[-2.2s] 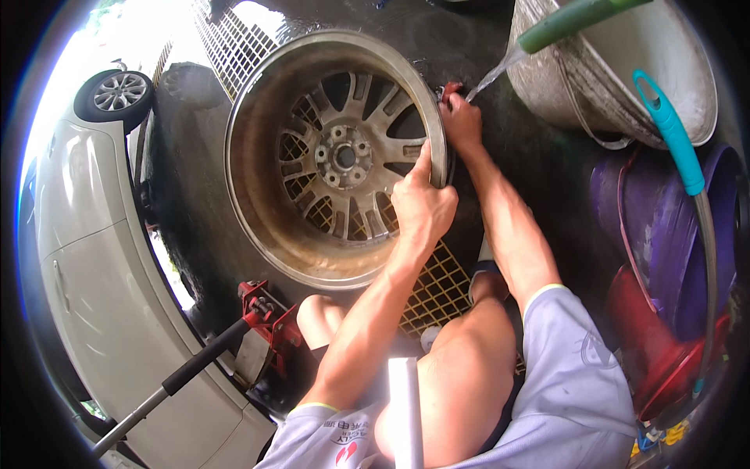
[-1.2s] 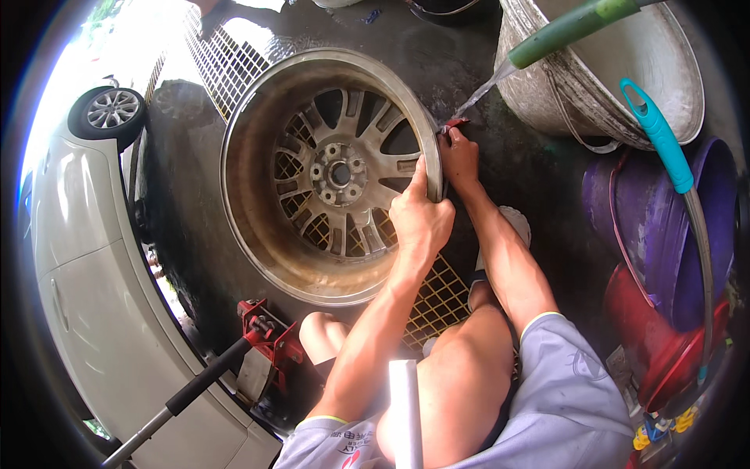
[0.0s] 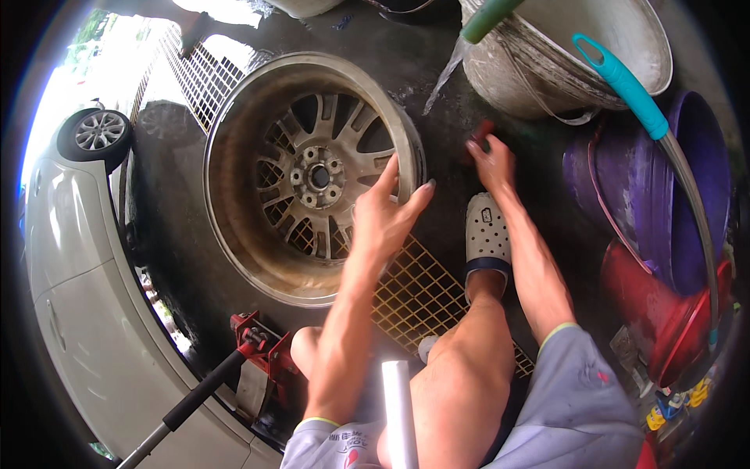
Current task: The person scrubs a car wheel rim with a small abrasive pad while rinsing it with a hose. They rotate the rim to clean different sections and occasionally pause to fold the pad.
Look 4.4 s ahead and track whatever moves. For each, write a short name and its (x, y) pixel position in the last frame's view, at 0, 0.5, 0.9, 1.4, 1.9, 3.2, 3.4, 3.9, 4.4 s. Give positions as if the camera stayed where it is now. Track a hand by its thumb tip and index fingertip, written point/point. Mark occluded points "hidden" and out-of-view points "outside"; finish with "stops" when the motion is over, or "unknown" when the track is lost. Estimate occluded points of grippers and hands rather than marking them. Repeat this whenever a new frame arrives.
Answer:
alloy car wheel rim: (314, 179) (314, 179) (315, 178) (321, 174) (315, 175) (329, 172) stops
red and green abrasive pad: (482, 134) (505, 172) (505, 172) (505, 172) (499, 169) (476, 171) (473, 168) (515, 168) (502, 170)
left hand: (420, 188)/(399, 158) (234, 237)/(233, 257) (232, 230)/(230, 244) (258, 253)/(264, 268) (260, 255)/(242, 267) (462, 159)/(461, 146) (453, 145)/(444, 132) (495, 159)/(497, 173) (479, 168)/(479, 144)
right hand: (470, 143)/(483, 137) (414, 204)/(436, 173) (393, 213)/(410, 204) (409, 141)/(421, 119) (502, 164)/(526, 150) (498, 161)/(482, 159) (499, 150)/(482, 160) (545, 146)/(540, 162) (526, 162)/(518, 139)

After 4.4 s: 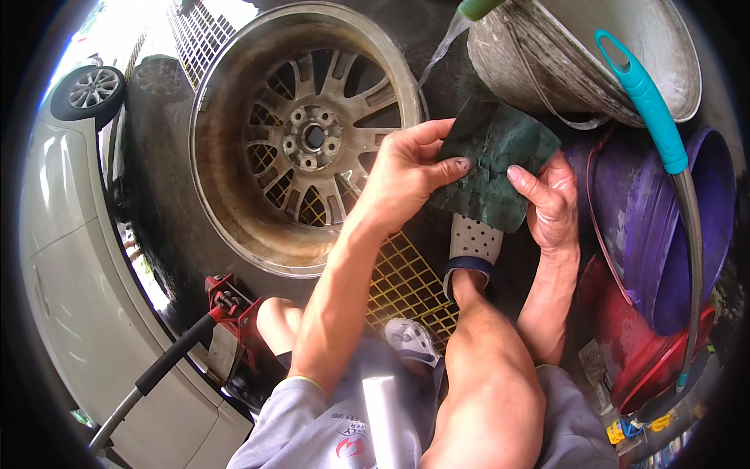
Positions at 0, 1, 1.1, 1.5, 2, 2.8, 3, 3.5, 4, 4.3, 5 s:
red and green abrasive pad: (492, 164) (506, 194) (497, 181) (499, 168) (506, 160) (493, 168) (469, 175) (428, 107) (434, 122) stops
left hand: (466, 160)/(471, 132) (500, 181)/(501, 165) (489, 179)/(488, 167) (489, 167)/(491, 166) (476, 165)/(466, 156) (482, 166)/(462, 143) (482, 179)/(434, 145) (407, 211)/(387, 183) (398, 215)/(389, 181) stops
right hand: (521, 162)/(516, 134) (522, 176)/(504, 117) (517, 163)/(507, 103) (544, 155)/(511, 133) (510, 151)/(507, 148) (481, 163)/(479, 166) (467, 172)/(462, 172) (422, 102)/(437, 108) (426, 111)/(438, 119) (427, 114)/(439, 121) (428, 119)/(437, 121)

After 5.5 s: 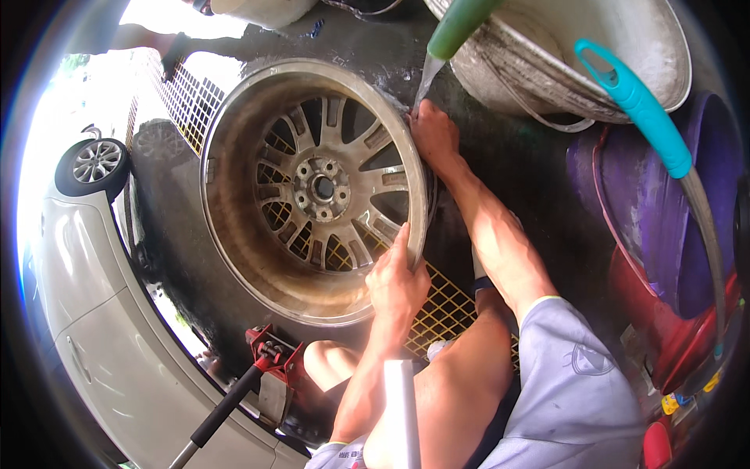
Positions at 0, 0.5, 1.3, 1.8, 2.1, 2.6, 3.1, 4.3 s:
red and green abrasive pad: (416, 114) (412, 117) (415, 130) (418, 123) (415, 139) (404, 105) (415, 119) (407, 106)
right hand: (412, 115)/(424, 115) (410, 120)/(420, 122) (408, 132)/(421, 134) (411, 120)/(422, 124) (408, 137)/(419, 139) (398, 107)/(412, 110) (406, 118)/(422, 124) (398, 106)/(411, 108)

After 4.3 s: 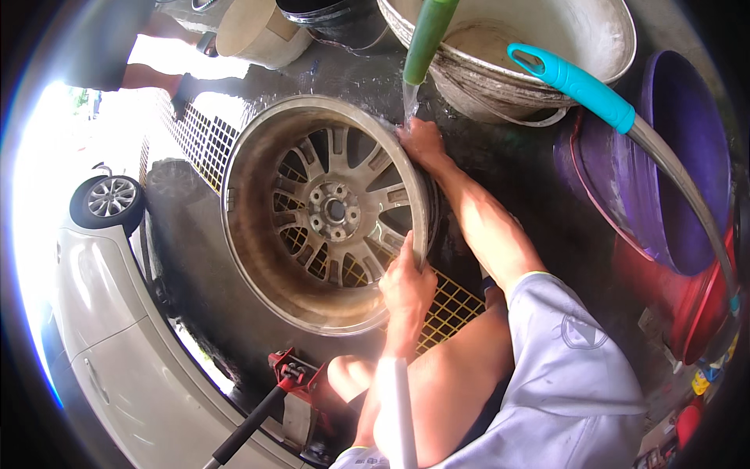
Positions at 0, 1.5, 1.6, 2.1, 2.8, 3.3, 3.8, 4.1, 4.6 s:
alloy car wheel rim: (329, 215) (321, 221) (330, 216) (332, 227) (324, 234) (329, 221) (323, 232) (326, 230) (335, 224)
red and green abrasive pad: (403, 130) (401, 140) (400, 125) (427, 189) (421, 181) (418, 146) (425, 177) (413, 153) (413, 144)
left hand: (420, 264)/(405, 239) (414, 269)/(398, 238) (421, 265)/(407, 235) (414, 269)/(400, 257) (411, 286)/(401, 263) (419, 283)/(409, 257) (412, 285)/(405, 264) (412, 284)/(407, 264) (421, 284)/(412, 263)
right hand: (395, 131)/(408, 132) (395, 140)/(406, 138) (394, 126)/(405, 127) (423, 187)/(436, 189) (415, 175)/(427, 179) (416, 154)/(430, 158) (415, 169)/(426, 173) (408, 155)/(419, 156) (409, 143)/(421, 145)

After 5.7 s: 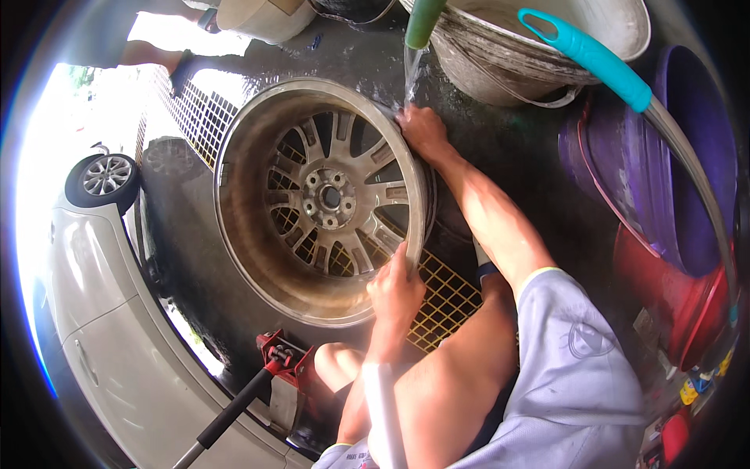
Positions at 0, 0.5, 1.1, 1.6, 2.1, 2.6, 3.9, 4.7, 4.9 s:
alloy car wheel rim: (323, 200) (314, 211) (320, 205) (326, 205) (320, 208) (333, 178) (323, 191) (323, 212) (325, 208)
red and green abrasive pad: (402, 115) (402, 138) (393, 112) (407, 123) (425, 172) (439, 107) (450, 130) (415, 156) (460, 149)
left hand: (409, 268)/(404, 248) (400, 271)/(391, 250) (407, 267)/(401, 245) (400, 283)/(392, 257) (362, 308)/(363, 299) (413, 256)/(408, 245) (242, 232)/(238, 245) (247, 263)/(249, 284) (245, 261)/(248, 272)
right hand: (398, 114)/(408, 117) (393, 137)/(406, 137) (388, 111)/(401, 109) (400, 128)/(414, 130) (422, 171)/(430, 175) (429, 105)/(436, 109) (428, 130)/(443, 134) (397, 151)/(410, 152) (441, 142)/(442, 151)

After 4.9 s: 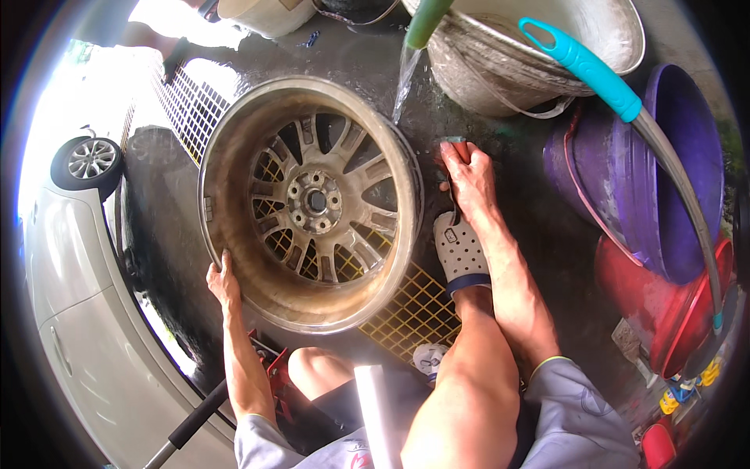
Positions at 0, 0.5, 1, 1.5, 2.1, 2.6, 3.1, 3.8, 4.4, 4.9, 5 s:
red and green abrasive pad: (455, 152) (404, 139) (393, 124) (396, 118) (398, 144) (398, 120) (393, 115) (388, 110) (398, 122) (391, 124) (398, 137)
right hand: (436, 143)/(436, 153) (400, 140)/(413, 140) (387, 128)/(399, 127) (391, 121)/(400, 124) (389, 142)/(397, 140) (387, 118)/(397, 123) (383, 121)/(393, 122) (382, 116)/(392, 118) (389, 126)/(399, 126) (386, 124)/(395, 126) (389, 131)/(398, 132)

